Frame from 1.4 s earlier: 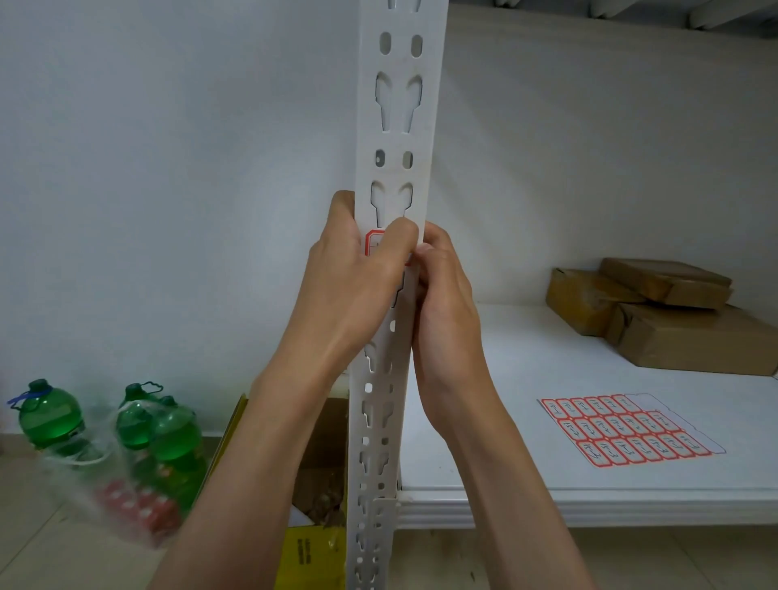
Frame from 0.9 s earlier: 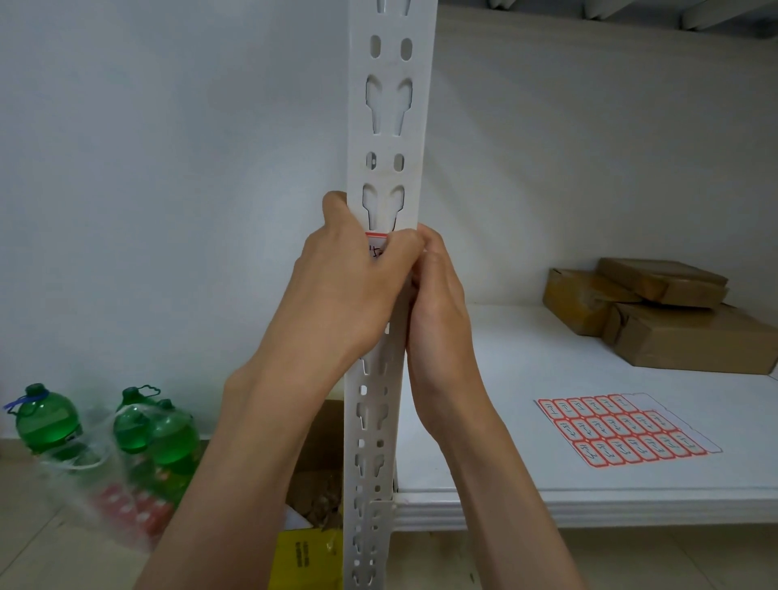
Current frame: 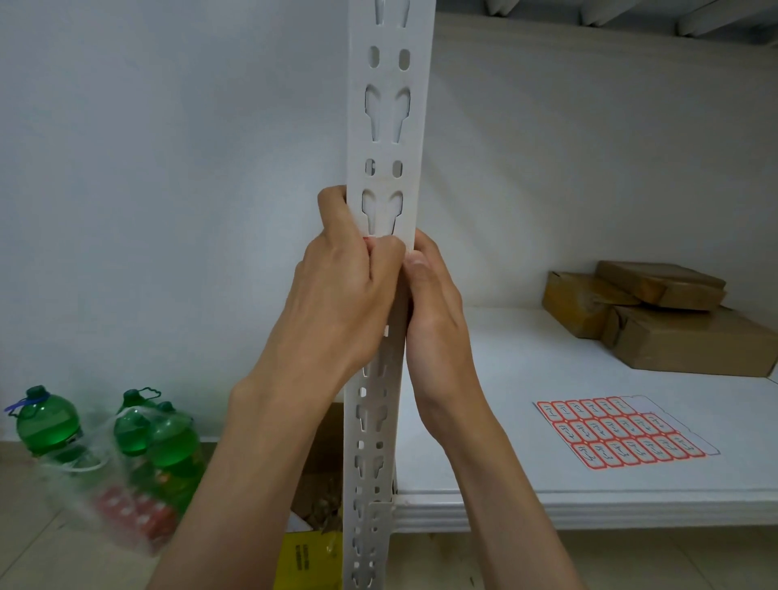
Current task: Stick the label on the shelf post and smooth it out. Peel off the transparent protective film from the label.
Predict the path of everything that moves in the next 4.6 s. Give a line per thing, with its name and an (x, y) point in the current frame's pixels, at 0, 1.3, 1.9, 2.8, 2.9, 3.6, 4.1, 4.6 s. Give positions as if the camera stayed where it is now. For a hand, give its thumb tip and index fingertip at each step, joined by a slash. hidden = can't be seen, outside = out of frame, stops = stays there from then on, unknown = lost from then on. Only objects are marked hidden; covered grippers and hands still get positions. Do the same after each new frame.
left hand: (391, 228)/(372, 214) (400, 236)/(375, 216) (400, 234)/(372, 220) (395, 230)/(376, 214) (404, 231)/(379, 212) (333, 204)/(353, 180) (479, 193)/(495, 186) (495, 394)/(477, 405)
right hand: (411, 253)/(372, 234) (412, 254)/(368, 240) (411, 255)/(368, 240) (413, 253)/(368, 240) (411, 255)/(367, 242) (410, 248)/(386, 218) (514, 255)/(478, 239) (539, 329)/(515, 324)

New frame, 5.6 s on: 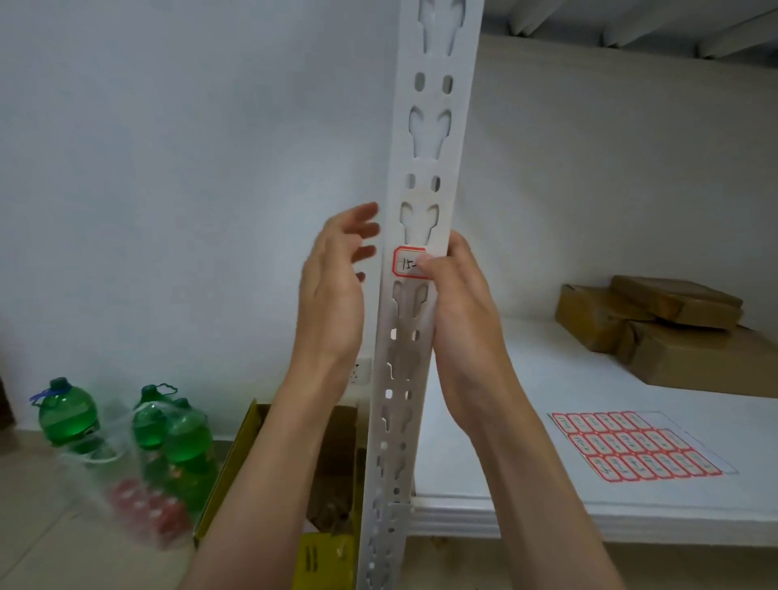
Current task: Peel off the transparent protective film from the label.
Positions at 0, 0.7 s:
left hand: (350, 231)/(384, 205) (385, 249)/(431, 278)
right hand: (414, 251)/(401, 224) (394, 241)/(399, 243)

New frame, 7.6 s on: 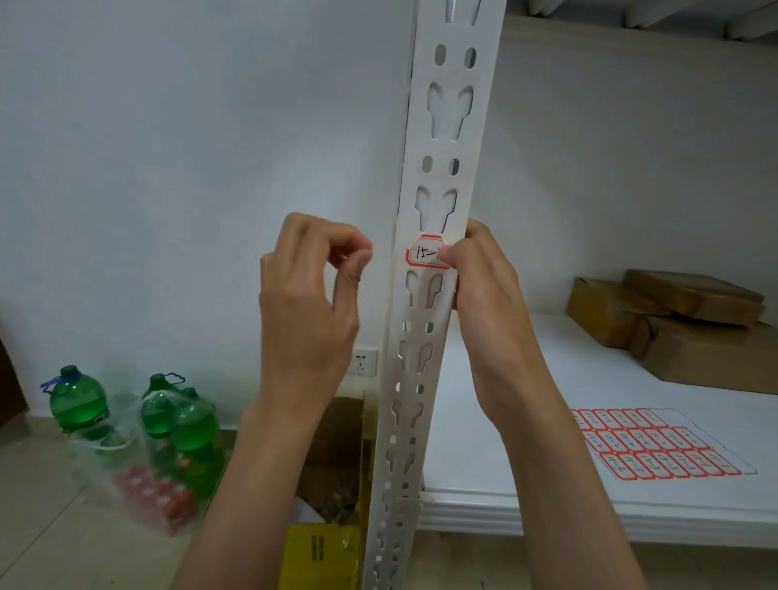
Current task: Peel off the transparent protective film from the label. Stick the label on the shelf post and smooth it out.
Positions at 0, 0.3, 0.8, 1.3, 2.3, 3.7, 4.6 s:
left hand: (357, 244)/(354, 246) (402, 210)/(395, 208) (542, 350)/(549, 340) (486, 408)/(494, 408) (474, 414)/(499, 416) (524, 327)/(557, 330) (382, 258)/(398, 239)
right hand: (443, 244)/(424, 238) (469, 241)/(452, 225) (562, 299)/(542, 289) (563, 322)/(539, 323) (546, 325)/(523, 329) (540, 291)/(539, 283) (403, 251)/(460, 217)

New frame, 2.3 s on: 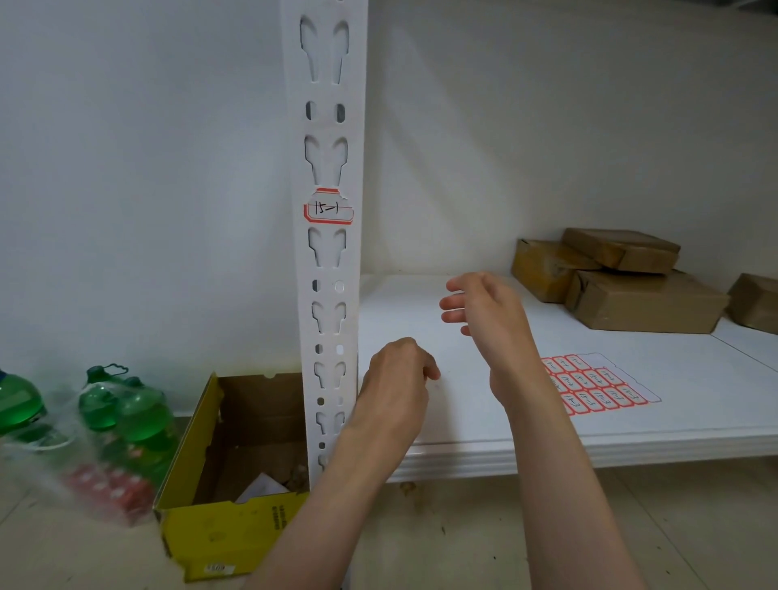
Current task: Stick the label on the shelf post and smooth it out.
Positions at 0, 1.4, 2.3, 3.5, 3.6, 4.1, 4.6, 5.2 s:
red-bordered label marked 15-1: (328, 207) (328, 207) (343, 210) (346, 200) (346, 199) (350, 201) stops
left hand: (408, 372)/(433, 372) (432, 278)/(456, 277) (286, 217)/(302, 197) (284, 219)/(311, 202) stops
right hand: (467, 279)/(448, 286) (451, 244)/(449, 236) (300, 207)/(353, 167) (298, 206)/(310, 174) (299, 205)/(300, 178) (303, 205)/(304, 190) stops

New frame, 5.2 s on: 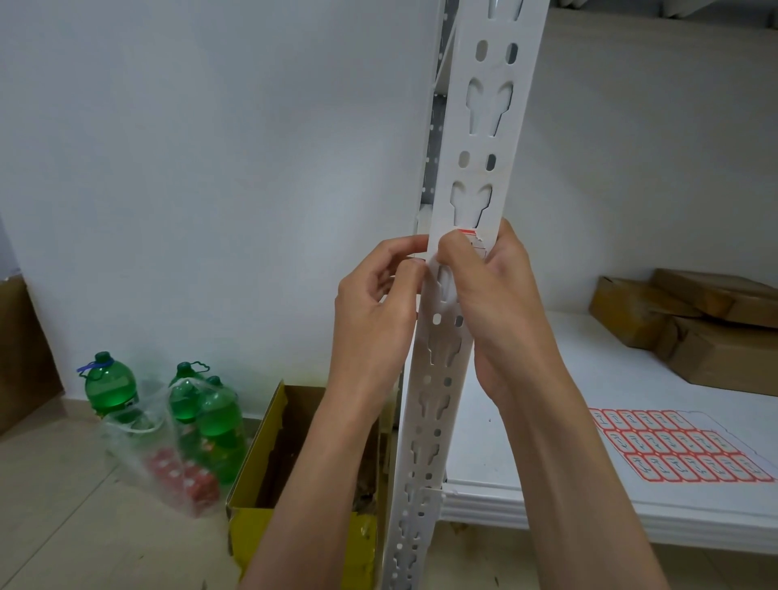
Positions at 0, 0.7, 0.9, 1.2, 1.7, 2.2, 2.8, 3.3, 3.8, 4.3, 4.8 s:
left hand: (413, 254)/(439, 237) (413, 253)/(439, 238) (412, 254)/(437, 239) (412, 255)/(436, 241) (411, 256)/(435, 241) (411, 256)/(438, 242) (411, 256)/(436, 241) (411, 256)/(435, 243) (408, 264)/(439, 254) (419, 256)/(439, 247) (420, 260)/(438, 246)
right hand: (438, 240)/(439, 230) (434, 241)/(438, 230) (436, 241)/(437, 230) (434, 239)/(438, 226) (433, 238)/(442, 225) (436, 240)/(441, 225) (434, 242)/(438, 228) (437, 241)/(441, 228) (435, 239)/(451, 226) (428, 238)/(470, 196) (436, 252)/(473, 198)

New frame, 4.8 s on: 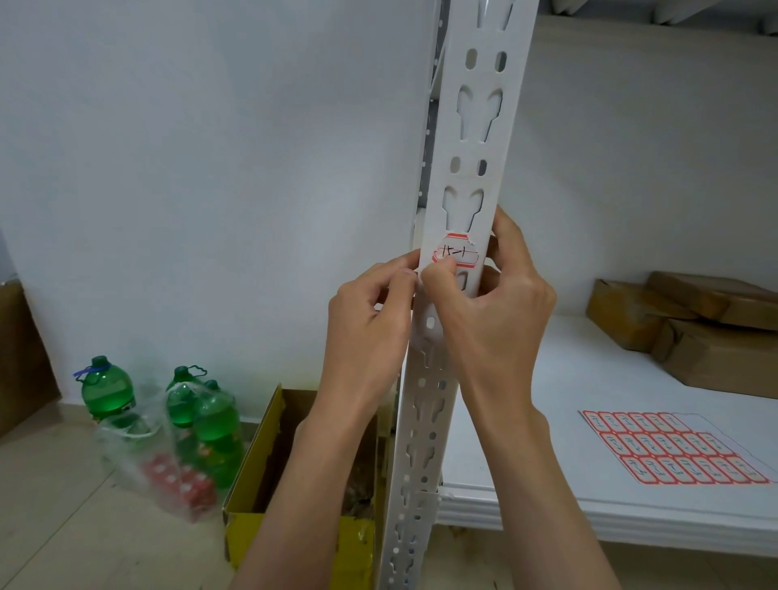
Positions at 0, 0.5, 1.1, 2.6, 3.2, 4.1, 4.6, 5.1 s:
left hand: (413, 263)/(432, 250) (404, 264)/(433, 251) (405, 266)/(440, 252) (401, 266)/(444, 259) (403, 263)/(437, 257) (447, 258)/(436, 240) (446, 260)/(435, 246) (404, 241)/(410, 223)
right hand: (429, 256)/(466, 202) (423, 242)/(470, 203) (420, 249)/(465, 205) (419, 246)/(464, 218) (430, 245)/(466, 211) (501, 278)/(495, 266) (514, 379)/(496, 369) (512, 258)/(518, 233)

